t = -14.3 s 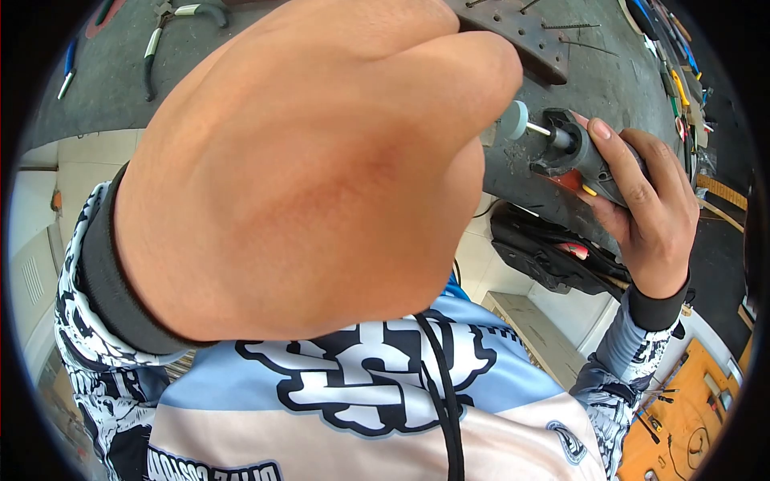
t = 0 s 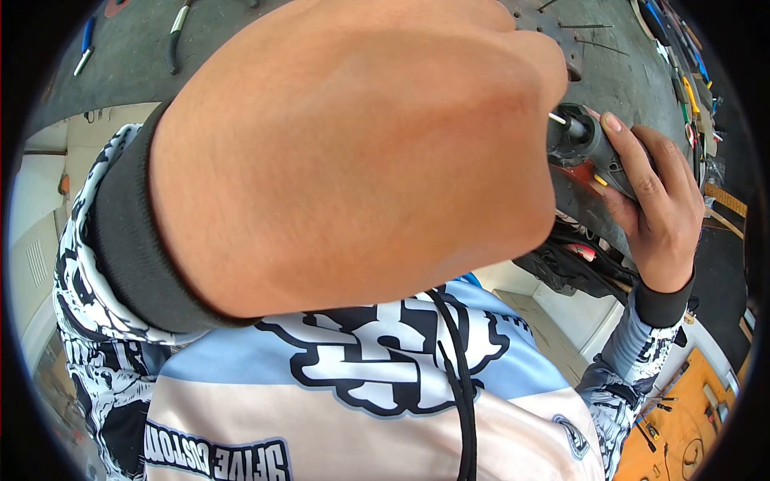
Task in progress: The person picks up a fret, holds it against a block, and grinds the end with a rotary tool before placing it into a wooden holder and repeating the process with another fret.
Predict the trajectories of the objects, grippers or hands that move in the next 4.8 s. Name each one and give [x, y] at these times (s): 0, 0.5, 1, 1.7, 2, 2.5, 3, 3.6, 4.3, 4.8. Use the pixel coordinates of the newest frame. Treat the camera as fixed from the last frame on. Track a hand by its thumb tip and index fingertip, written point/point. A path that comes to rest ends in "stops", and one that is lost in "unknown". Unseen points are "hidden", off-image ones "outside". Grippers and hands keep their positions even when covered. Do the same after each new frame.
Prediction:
gray rotary tool with grinding wheel: [602, 152] [602, 151] [656, 148] [701, 200] [687, 177] [645, 167] [641, 158] [638, 163] [634, 169] hidden
thin silver fret: hidden hidden hidden [561, 100] [548, 106] [564, 119] [591, 113] hidden hidden hidden
right hand: [606, 187]/[606, 120] [606, 188]/[609, 120] [634, 175]/[658, 110] [699, 208]/[721, 188] [675, 191]/[707, 150] [630, 172]/[649, 126] [616, 167]/[647, 126] [616, 169]/[646, 131] [614, 180]/[641, 139] unknown

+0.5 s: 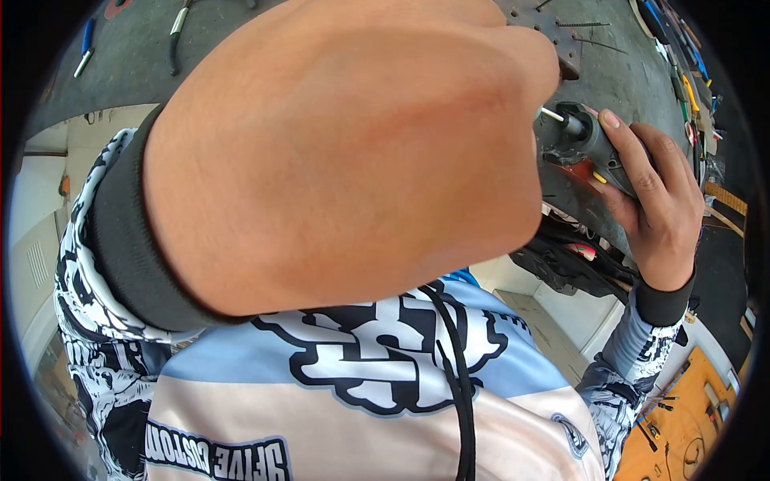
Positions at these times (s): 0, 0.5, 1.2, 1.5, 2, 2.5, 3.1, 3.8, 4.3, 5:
gray rotary tool with grinding wheel: [600, 149] [655, 146] [700, 198] [687, 175] [644, 165] [639, 156] [637, 161] [633, 168] hidden hidden
thin silver fret: hidden hidden [558, 99] [545, 104] [561, 117] [589, 111] hidden hidden hidden hidden
right hand: [605, 186]/[607, 118] [633, 174]/[656, 108] [699, 206]/[721, 186] [674, 189]/[706, 147] [629, 170]/[647, 123] [615, 165]/[645, 124] [615, 168]/[644, 129] [613, 179]/[640, 137] unknown

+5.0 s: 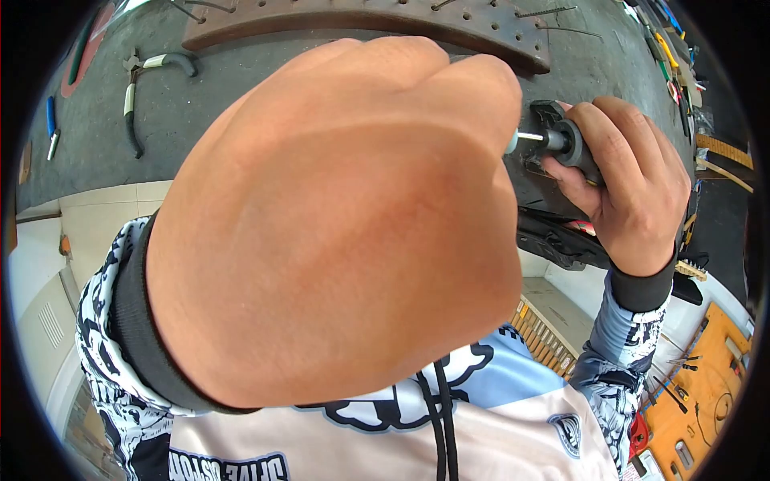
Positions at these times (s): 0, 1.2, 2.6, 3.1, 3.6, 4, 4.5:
left hand: [414, 177]/[446, 135] [413, 179]/[446, 133] [412, 195]/[466, 128] [408, 192]/[457, 131] [389, 187]/[444, 124] [396, 188]/[450, 128] [413, 192]/[468, 133]

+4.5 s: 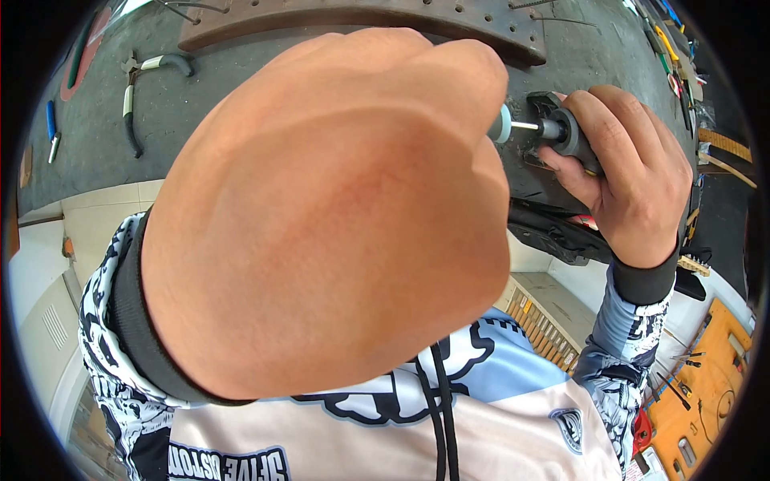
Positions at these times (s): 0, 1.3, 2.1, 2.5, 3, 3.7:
gray rotary tool with grinding wheel: [571, 135] [719, 221] hidden [736, 198] [688, 206] [627, 116]
thin silver fret: hidden [628, 51] hidden [609, 53] [632, 162] [511, 90]
left hand: [404, 175]/[459, 114] [551, 28]/[588, 13] unknown
right hand: [553, 154]/[575, 101] [735, 205]/[730, 187] unknown

